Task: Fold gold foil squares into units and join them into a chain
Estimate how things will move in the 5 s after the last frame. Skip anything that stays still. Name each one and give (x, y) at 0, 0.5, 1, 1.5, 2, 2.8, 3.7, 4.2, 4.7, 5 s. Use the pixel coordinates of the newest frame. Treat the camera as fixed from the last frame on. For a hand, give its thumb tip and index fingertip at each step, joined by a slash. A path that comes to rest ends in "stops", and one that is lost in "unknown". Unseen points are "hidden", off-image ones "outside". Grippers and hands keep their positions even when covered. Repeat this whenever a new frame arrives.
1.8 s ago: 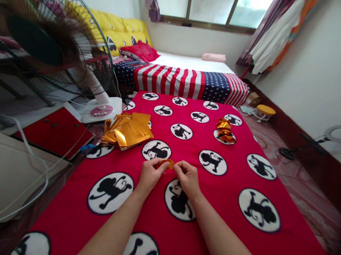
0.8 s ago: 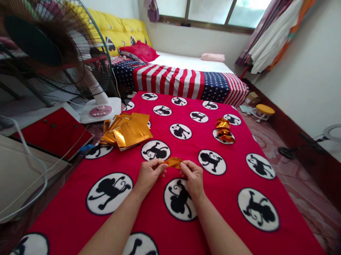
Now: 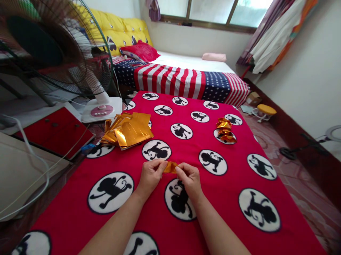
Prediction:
folded gold foil unit: (170, 167) (172, 165) (172, 162) (172, 163) (169, 164) (168, 163) (174, 153) stops
left hand: (167, 162)/(167, 169) (171, 169)/(172, 162) (167, 163)/(168, 161) (167, 165)/(169, 162) (168, 166)/(172, 165) (162, 164)/(167, 160) (165, 152)/(164, 155) (165, 154)/(165, 155) (165, 154)/(165, 156) (167, 152)/(166, 156)
right hand: (176, 167)/(177, 176) (182, 163)/(181, 163) (179, 163)/(178, 163) (177, 165)/(177, 163) (173, 165)/(172, 165) (176, 163)/(175, 160) (183, 154)/(180, 152) (182, 155)/(179, 153) stops

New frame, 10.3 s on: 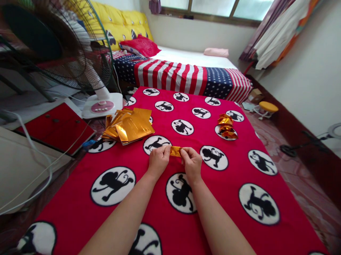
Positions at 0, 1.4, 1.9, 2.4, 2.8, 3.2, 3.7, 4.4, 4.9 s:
left hand: (169, 146)/(171, 152) (168, 145)/(169, 155) (169, 146)/(171, 153) (168, 145)/(169, 155) (169, 145)/(167, 156) (169, 145)/(166, 157) (169, 145)/(169, 155) (169, 146)/(170, 152) (169, 144)/(170, 143)
right hand: (182, 150)/(180, 152) (182, 150)/(179, 153) (183, 149)/(182, 156) (181, 149)/(181, 156) (181, 150)/(180, 156) (181, 151)/(180, 157) (185, 149)/(184, 156) (184, 150)/(185, 159) (185, 148)/(184, 153)

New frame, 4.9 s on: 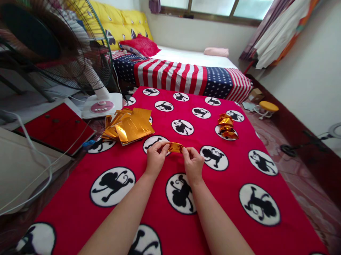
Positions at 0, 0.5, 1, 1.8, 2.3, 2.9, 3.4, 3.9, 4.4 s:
right hand: (184, 149)/(183, 153) (186, 148)/(185, 146) (186, 149)/(184, 147) (185, 150)/(183, 148) (185, 150)/(183, 149) (185, 150)/(182, 149) (184, 152)/(180, 145) (184, 152)/(179, 148) (184, 153)/(178, 149)

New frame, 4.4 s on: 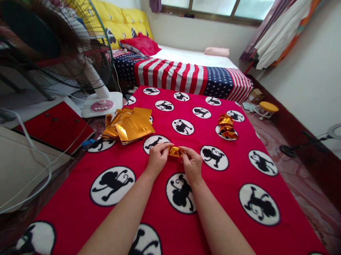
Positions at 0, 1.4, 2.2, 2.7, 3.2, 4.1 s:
left hand: (167, 148)/(174, 145) (175, 154)/(175, 142) (175, 153)/(172, 143) (176, 153)/(173, 143) (175, 153)/(173, 142) (169, 147)/(172, 144)
right hand: (184, 153)/(179, 148) (185, 150)/(185, 150) (177, 154)/(180, 147) (177, 155)/(180, 148) (178, 154)/(180, 147) (180, 151)/(181, 148)

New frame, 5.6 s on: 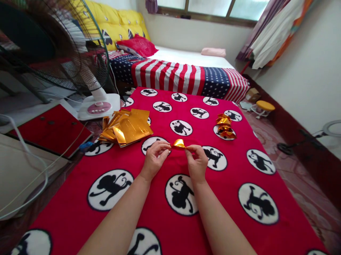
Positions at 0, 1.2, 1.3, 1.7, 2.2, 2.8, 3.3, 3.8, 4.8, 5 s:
folded gold foil unit: (178, 145) (229, 138) (229, 139) (229, 135) (229, 138) stops
left hand: (169, 150)/(171, 150) (170, 150)/(172, 150) (170, 150)/(172, 151) (170, 150)/(172, 151) (170, 150)/(171, 152) (170, 150)/(171, 151) (170, 150)/(171, 151) (170, 150)/(171, 151) (147, 140)/(135, 126) (142, 139)/(135, 128)
right hand: (189, 149)/(188, 150) (234, 149)/(236, 143) (229, 147)/(229, 143) (223, 142)/(223, 139) (231, 146)/(236, 139) (229, 146)/(232, 140) (233, 144)/(233, 142) (234, 146)/(237, 140) (185, 149)/(182, 148) (185, 149)/(182, 148)

